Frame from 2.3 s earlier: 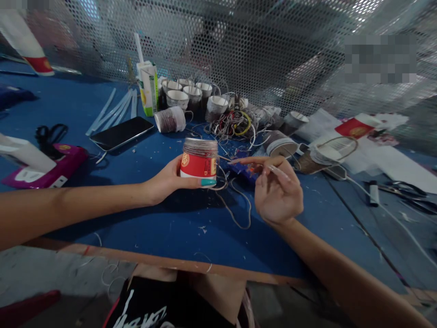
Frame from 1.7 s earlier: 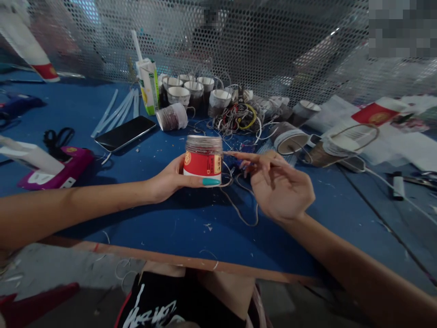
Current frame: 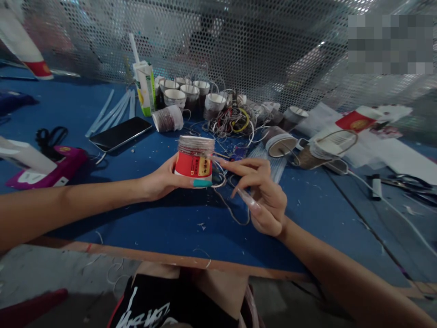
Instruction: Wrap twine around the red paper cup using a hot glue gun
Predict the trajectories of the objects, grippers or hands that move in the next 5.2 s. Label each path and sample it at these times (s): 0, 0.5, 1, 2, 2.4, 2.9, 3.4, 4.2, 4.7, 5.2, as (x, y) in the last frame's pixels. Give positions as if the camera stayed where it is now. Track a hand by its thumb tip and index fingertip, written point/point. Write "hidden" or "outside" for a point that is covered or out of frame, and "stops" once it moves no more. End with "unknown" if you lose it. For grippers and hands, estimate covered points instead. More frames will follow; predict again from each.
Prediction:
red paper cup wrapped with twine: (195, 162) (195, 162) (192, 158) (193, 155) (193, 156) (195, 158) (192, 155) (189, 152) (195, 160) (196, 163)
blue hot glue gun: (238, 156) (238, 156) (238, 156) (284, 141) (273, 166) (269, 168) (269, 166) (251, 155) (240, 167) (240, 167)
left hand: (204, 184)/(207, 159) (203, 184)/(205, 160) (201, 177)/(199, 155) (200, 172)/(197, 153) (199, 172)/(200, 156) (204, 176)/(201, 157) (202, 172)/(200, 155) (198, 168)/(197, 153) (204, 178)/(206, 159) (202, 184)/(206, 162)

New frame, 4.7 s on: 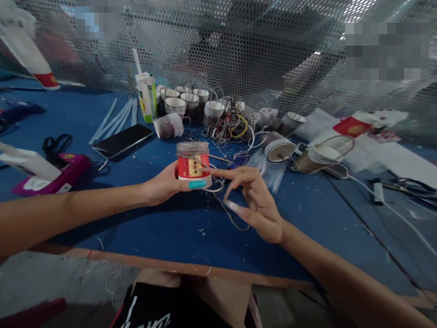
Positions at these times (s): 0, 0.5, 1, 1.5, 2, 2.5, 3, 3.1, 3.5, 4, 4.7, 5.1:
blue hot glue gun: (239, 163) (239, 163) (239, 163) (239, 163) (239, 163) (239, 163) (238, 171) (238, 171) (257, 159) (277, 166) (268, 175) (268, 175)
left hand: (203, 184)/(206, 165) (201, 190)/(205, 168) (203, 193)/(206, 171) (201, 196)/(208, 173) (199, 192)/(205, 168) (194, 188)/(205, 168) (196, 179)/(203, 165) (196, 178)/(204, 165) (194, 180)/(203, 163) (195, 177)/(202, 164) (196, 181)/(204, 165) (198, 184)/(202, 165)
right hand: (230, 202)/(233, 193) (252, 182)/(253, 173) (262, 171)/(259, 176) (254, 175)/(253, 183) (230, 203)/(227, 200) (262, 171)/(257, 178) (241, 181)/(245, 173) (240, 183)/(244, 175) (246, 166)/(252, 170) (250, 166)/(249, 183) (234, 182)/(252, 206) (230, 181)/(251, 207)

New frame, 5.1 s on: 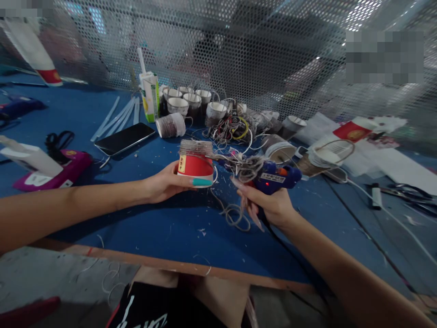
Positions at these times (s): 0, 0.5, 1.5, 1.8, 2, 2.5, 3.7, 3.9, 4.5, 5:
blue hot glue gun: (270, 177) (271, 176) (273, 175) (260, 184) (261, 184) (267, 175) (238, 168) stops
length of brown twine: (232, 214) (232, 214) (232, 214) (232, 214) (232, 214) (232, 214) (232, 214) (232, 214) (224, 213) (223, 214)
left hand: (200, 183)/(204, 165) (197, 181)/(204, 165) (203, 179)/(202, 162) (213, 182)/(206, 163) (212, 184)/(205, 163) (201, 178)/(203, 163) (196, 167)/(202, 163) (199, 172)/(204, 164) (205, 181)/(204, 166) (207, 183)/(202, 162)
right hand: (232, 182)/(252, 208) (228, 180)/(249, 205) (238, 177)/(248, 202) (228, 189)/(235, 205) (225, 188)/(231, 202) (234, 177)/(240, 198) (238, 204)/(238, 191) (234, 200)/(236, 196) (242, 194)/(246, 197) unknown

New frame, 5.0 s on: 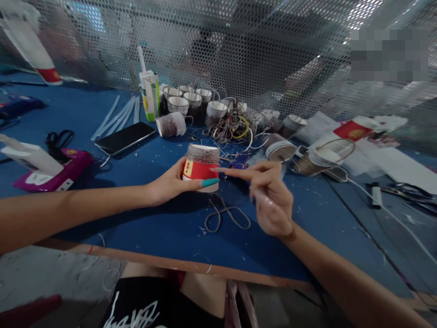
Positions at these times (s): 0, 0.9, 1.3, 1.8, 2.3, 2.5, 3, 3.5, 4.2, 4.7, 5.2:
red paper cup wrapped with twine: (202, 169) (204, 172) (203, 171) (201, 168) (200, 167) (200, 168) (198, 172) (199, 164) (197, 165) stops
blue hot glue gun: (237, 166) (237, 166) (237, 166) (237, 166) (237, 166) (237, 166) (237, 166) (237, 166) (268, 154) (281, 160) (270, 177)
left hand: (208, 182)/(202, 161) (212, 188)/(204, 166) (213, 188)/(202, 167) (205, 194)/(208, 168) (199, 191)/(210, 172) (199, 191)/(211, 168) (197, 197)/(211, 175) (198, 182)/(207, 162) (199, 184)/(206, 164) (199, 178)/(205, 163) (202, 182)/(207, 164)

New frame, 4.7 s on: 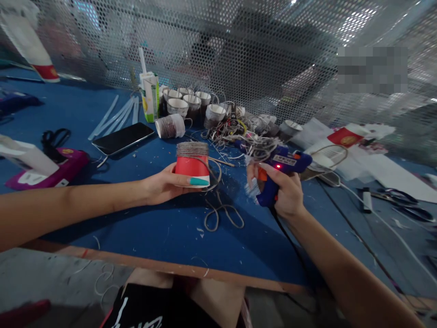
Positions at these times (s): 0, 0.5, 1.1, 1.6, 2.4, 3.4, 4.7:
red paper cup wrapped with twine: (193, 165) (194, 167) (193, 165) (195, 162) (198, 168) (199, 172) (197, 176)
blue hot glue gun: (279, 165) (267, 181) (268, 179) (267, 177) (236, 172) stops
left hand: (197, 180)/(203, 165) (200, 185)/(206, 167) (196, 182)/(205, 164) (191, 177)/(203, 162) (201, 184)/(204, 165) (205, 193)/(209, 167) (198, 197)/(210, 176)
right hand: (257, 161)/(252, 174) (232, 185)/(240, 196) (234, 185)/(244, 192) (237, 182)/(249, 194) (235, 198)/(241, 177) (237, 194)/(234, 197) (237, 206)/(234, 208)

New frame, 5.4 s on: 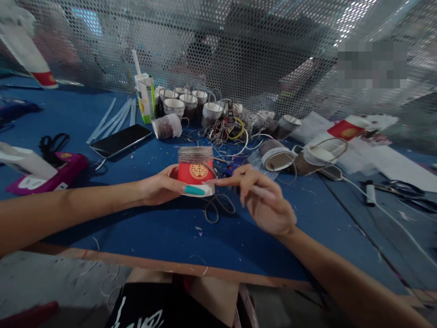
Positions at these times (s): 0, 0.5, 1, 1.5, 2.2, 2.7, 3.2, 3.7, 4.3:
red paper cup wrapped with twine: (196, 171) (188, 158) (190, 162) (190, 162) (191, 164) (193, 163) (191, 161) (190, 160) (188, 157)
blue hot glue gun: (231, 169) (231, 169) (238, 170) (269, 155) (263, 173) (261, 172) (262, 171) (263, 170) (258, 166)
length of brown twine: (216, 205) (210, 199) stops
left hand: (191, 192)/(207, 173) (196, 175)/(197, 161) (196, 179)/(200, 164) (196, 180)/(198, 162) (200, 183)/(202, 165) (198, 182)/(201, 165) (194, 179)/(200, 164) (196, 178)/(200, 164) (197, 172)/(195, 159)
right hand: (255, 183)/(246, 199) (231, 172)/(247, 160) (236, 178)/(244, 172) (252, 152)/(243, 161) (244, 175)/(238, 190) (238, 174)/(240, 193) (239, 171)/(244, 193) (239, 171)/(246, 194) (233, 166)/(245, 180)

